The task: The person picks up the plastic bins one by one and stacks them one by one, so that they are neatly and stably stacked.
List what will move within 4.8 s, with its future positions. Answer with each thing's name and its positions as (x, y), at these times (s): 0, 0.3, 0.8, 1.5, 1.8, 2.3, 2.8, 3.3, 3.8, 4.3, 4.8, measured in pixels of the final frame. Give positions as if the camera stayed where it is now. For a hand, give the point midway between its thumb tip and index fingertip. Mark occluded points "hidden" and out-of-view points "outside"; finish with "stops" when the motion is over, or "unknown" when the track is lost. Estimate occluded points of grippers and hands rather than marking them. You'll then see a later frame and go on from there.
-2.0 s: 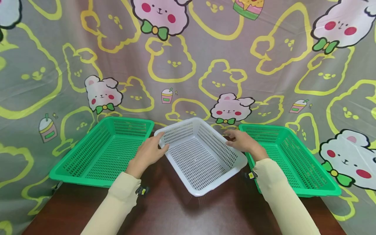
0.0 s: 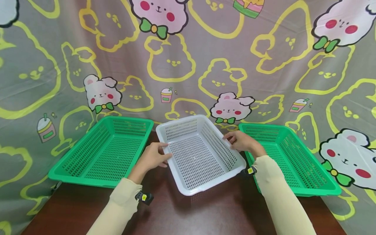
left hand: (169, 150) (167, 148) (164, 145) (164, 142) (165, 142) (167, 140) (169, 139) stops
right hand: (227, 144) (226, 144) (225, 144) (225, 146) (225, 148) (225, 152) stops

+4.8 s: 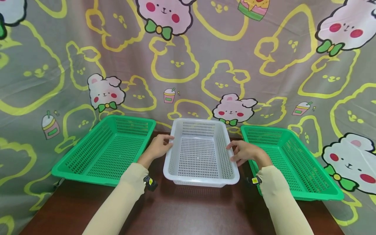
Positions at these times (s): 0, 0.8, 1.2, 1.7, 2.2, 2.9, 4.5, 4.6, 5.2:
left hand: (173, 140) (172, 140) (165, 136) (149, 135) (136, 133) (106, 133) (80, 146) (80, 146) (81, 143)
right hand: (228, 156) (228, 152) (223, 141) (202, 140) (186, 140) (164, 144) (138, 158) (138, 159) (145, 152)

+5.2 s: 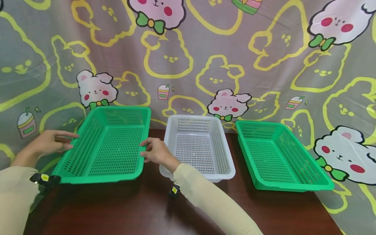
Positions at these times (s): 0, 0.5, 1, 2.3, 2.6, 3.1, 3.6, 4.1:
green perforated plastic basket: (109, 146) (112, 141) (115, 135) (135, 125) (144, 123) (153, 123) (160, 123) (168, 123)
left hand: (72, 143) (74, 140) (75, 134) (95, 123) (106, 121) (117, 120) (124, 120) (131, 121)
right hand: (139, 150) (143, 146) (150, 137) (172, 127) (181, 126) (191, 126) (198, 124) (205, 124)

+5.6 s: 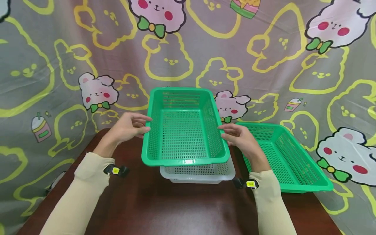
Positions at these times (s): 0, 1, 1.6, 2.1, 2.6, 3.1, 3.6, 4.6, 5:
green perforated plastic basket: (184, 128) (193, 128) (196, 130) (199, 132) (199, 136) (199, 139) (198, 143) (197, 146) (196, 148)
left hand: (150, 125) (159, 125) (162, 127) (165, 129) (166, 132) (168, 135) (168, 139) (168, 142) (168, 144)
right hand: (220, 131) (229, 132) (232, 133) (234, 135) (233, 140) (233, 143) (231, 147) (229, 151) (228, 152)

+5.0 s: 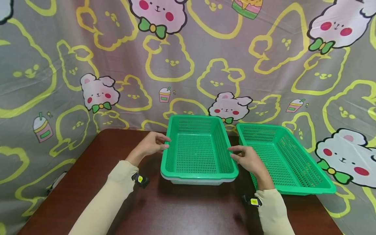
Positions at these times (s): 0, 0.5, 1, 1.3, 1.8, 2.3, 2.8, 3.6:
left hand: (169, 144) (168, 144) (168, 145) (168, 145) (168, 145) (168, 146) (170, 144) (220, 150)
right hand: (230, 153) (230, 153) (229, 153) (229, 154) (229, 154) (229, 154) (231, 154) (274, 147)

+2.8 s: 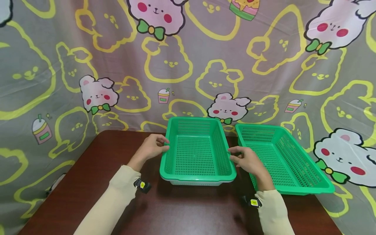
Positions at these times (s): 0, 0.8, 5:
green perforated plastic basket: (278, 159) (278, 159) (266, 132)
left hand: (169, 145) (219, 150) (232, 141)
right hand: (229, 155) (272, 147) unknown

